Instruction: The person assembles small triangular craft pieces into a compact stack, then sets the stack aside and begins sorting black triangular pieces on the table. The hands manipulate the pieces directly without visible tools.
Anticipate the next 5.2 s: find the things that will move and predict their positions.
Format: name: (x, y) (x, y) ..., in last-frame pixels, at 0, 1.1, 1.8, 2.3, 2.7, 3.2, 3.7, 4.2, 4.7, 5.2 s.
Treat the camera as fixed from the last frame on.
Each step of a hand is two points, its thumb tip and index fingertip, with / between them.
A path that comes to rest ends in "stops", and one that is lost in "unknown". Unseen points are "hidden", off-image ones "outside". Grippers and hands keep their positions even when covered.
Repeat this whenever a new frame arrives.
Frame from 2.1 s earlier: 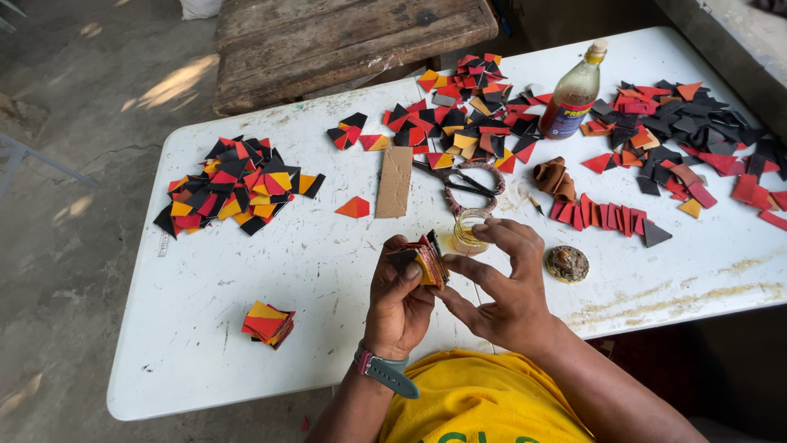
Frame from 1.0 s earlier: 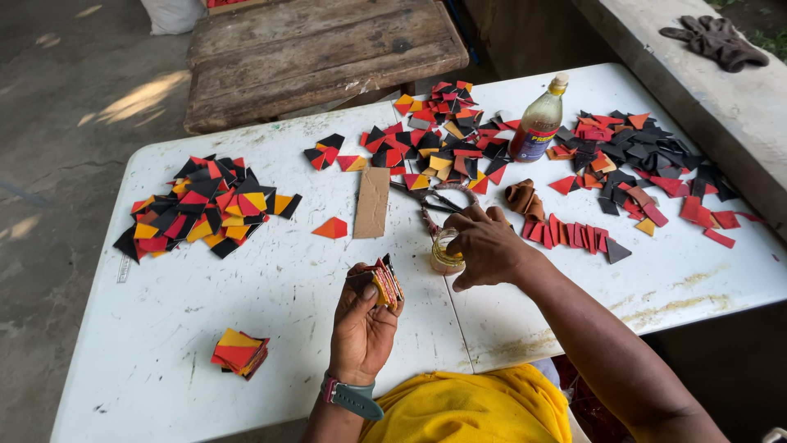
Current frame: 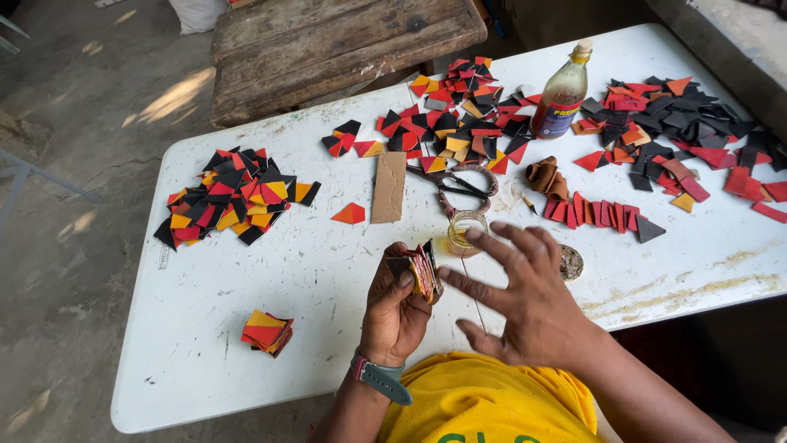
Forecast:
stack of red, yellow and black pieces: (417, 271) (422, 295) (412, 278) (409, 271) (411, 273) (413, 285) (414, 290) stops
left hand: (407, 275)/(404, 249) (409, 294)/(413, 256) (404, 283)/(402, 254) (398, 274)/(395, 253) (399, 276)/(396, 254) (407, 285)/(399, 256) (405, 290)/(402, 260) (400, 296)/(408, 262) (402, 289)/(411, 260) (410, 288)/(408, 264)
right hand: (465, 326)/(445, 280) (460, 328)/(434, 271) (453, 362)/(425, 311) (434, 342)/(432, 306) (422, 317)/(425, 303) (443, 321)/(430, 267) (444, 338)/(431, 280) (463, 334)/(443, 271) (461, 350)/(435, 302) (448, 329)/(432, 292)

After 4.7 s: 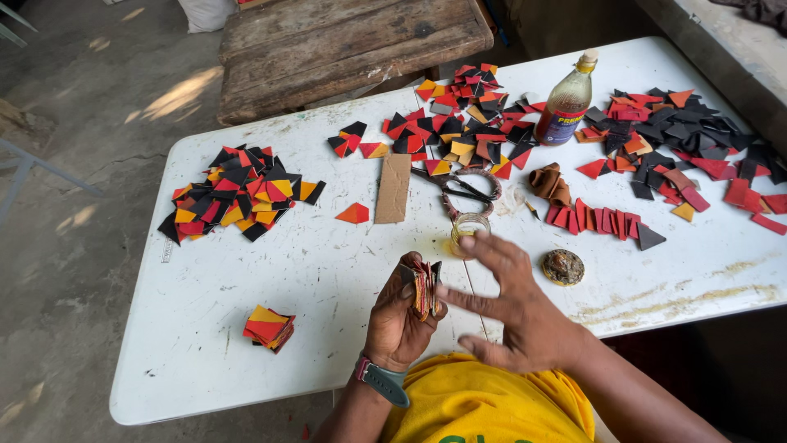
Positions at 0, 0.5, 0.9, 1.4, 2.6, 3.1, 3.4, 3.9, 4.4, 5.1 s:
stack of red, yellow and black pieces: (423, 288) (424, 287) (406, 278) (408, 272) (425, 281) (418, 279) (419, 278) (418, 281) (357, 271) (287, 261)
left hand: (408, 287)/(417, 258) (416, 286)/(414, 263) (397, 283)/(394, 261) (400, 272)/(397, 253) (414, 282)/(412, 260) (403, 278)/(411, 255) (405, 280)/(407, 256) (407, 280)/(406, 261) (358, 277)/(341, 245) (291, 263)/(282, 242)
right hand: (466, 349)/(442, 300) (454, 327)/(439, 290) (485, 271)/(474, 232) (490, 267)/(471, 229) (459, 324)/(440, 275) (497, 336)/(464, 296) (461, 362)/(433, 292) (455, 321)/(431, 266) (485, 287)/(481, 227) (500, 278)/(512, 216)

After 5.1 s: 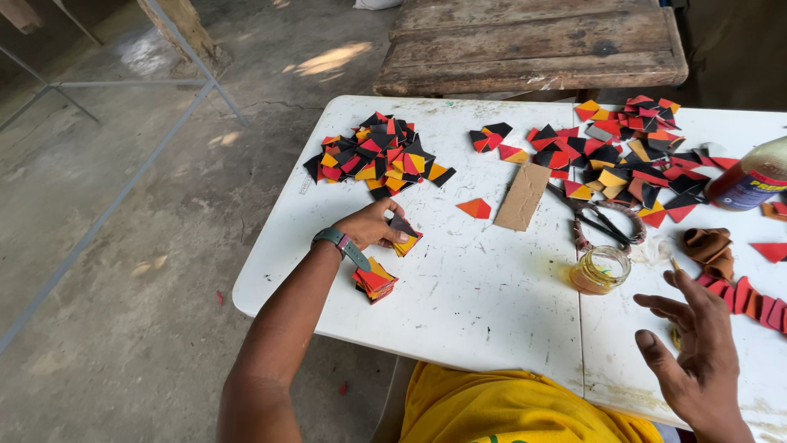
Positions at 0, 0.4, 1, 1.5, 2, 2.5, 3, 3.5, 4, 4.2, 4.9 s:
stack of red, yellow and black pieces: (402, 236) (383, 258) stops
small glass glue jar: (599, 271) (599, 271) (599, 271) (609, 290) (575, 274) (562, 266) (548, 274) (550, 270) (493, 256) (481, 253) (484, 247)
round crusty jar lid: (679, 335) (679, 335) (714, 354) (699, 351) outside hidden hidden hidden outside stops
bunch of loose black pieces: hidden hidden hidden hidden hidden hidden outside outside outside outside (541, 273)
left hand: (406, 239)/(402, 217) (402, 255)/(395, 211) (565, 289)/(562, 213) (614, 313)/(598, 280) (593, 295)/(570, 265) (581, 288)/(553, 260) (564, 294)/(544, 262) (564, 290)/(544, 261) (511, 277)/(485, 253) (498, 270)/(474, 246) (500, 271)/(478, 240)
right hand: (639, 335)/(680, 276) (665, 345)/(722, 287) (684, 363)/(744, 306) (674, 365)/(720, 318) outside outside outside outside outside (786, 282)/outside (548, 306)/(555, 225)

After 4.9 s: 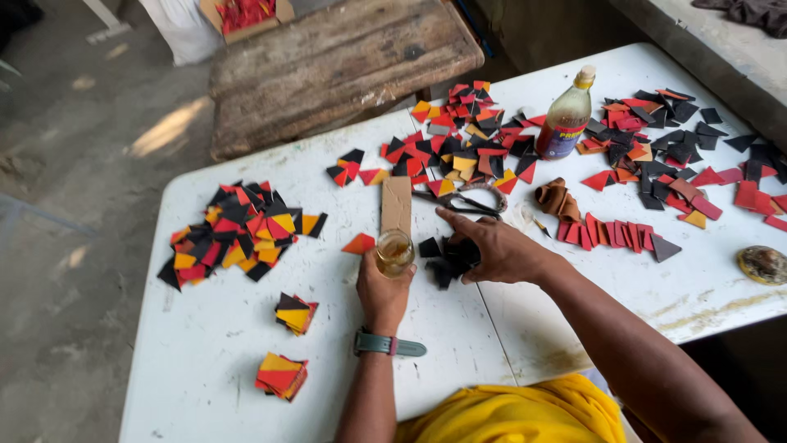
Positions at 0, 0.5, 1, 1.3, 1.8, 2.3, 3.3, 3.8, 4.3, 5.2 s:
bunch of loose black pieces: (453, 256) (473, 265) (449, 267) stops
stack of black triangular pieces: hidden hidden hidden (409, 303) (455, 330) (446, 346) (452, 342) (447, 344) (449, 347) (451, 335)
left hand: (418, 267)/(386, 247) (460, 278)/(451, 265) (431, 297)/(421, 294) (404, 308)/(400, 309) (446, 333)/(445, 322) (441, 349)/(434, 344) (446, 349)/(441, 336) (446, 354)/(440, 347) (444, 352)/(441, 340) (445, 348)/(442, 338)
right hand: (471, 283)/(446, 207) (488, 289)/(505, 226) (519, 266)/(530, 222) (493, 308)/(498, 246) (492, 310)/(495, 239) (469, 320)/(467, 257) (511, 282)/(515, 223) (462, 342)/(433, 282) (441, 305)/(426, 258) (449, 281)/(442, 235)

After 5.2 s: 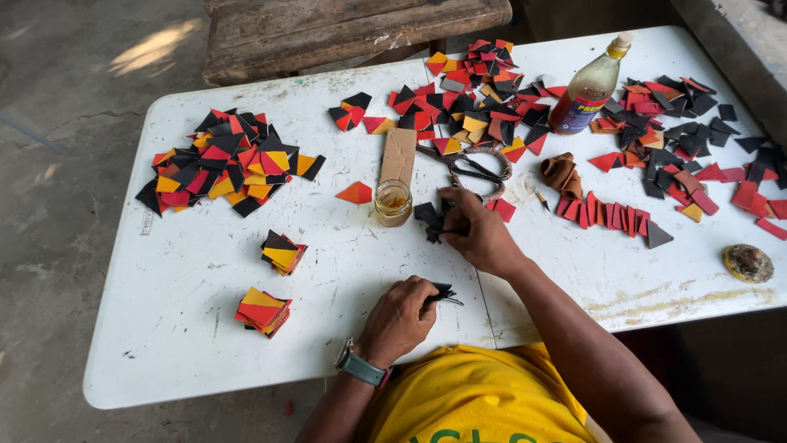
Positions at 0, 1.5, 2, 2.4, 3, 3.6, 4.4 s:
right hand: (445, 242)/(445, 195) (448, 287)/(419, 241) (455, 286)/(437, 245) (492, 245)/(482, 198) (459, 291)/(445, 241) (448, 236)/(450, 185) (459, 262)/(459, 215)

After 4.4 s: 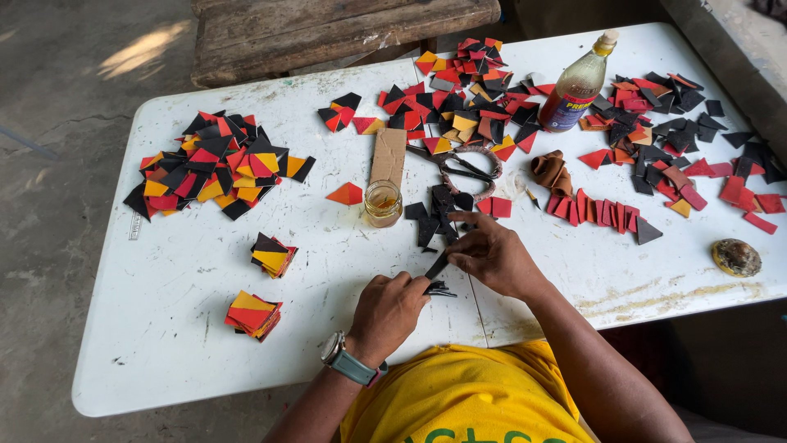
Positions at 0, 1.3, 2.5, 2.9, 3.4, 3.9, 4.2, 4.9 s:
right hand: (451, 261)/(450, 215) (447, 245)/(438, 196) (450, 279)/(436, 225) (455, 261)/(449, 205) (452, 265)/(435, 204) (460, 273)/(446, 213) (442, 276)/(414, 229) (429, 215)/(421, 165)

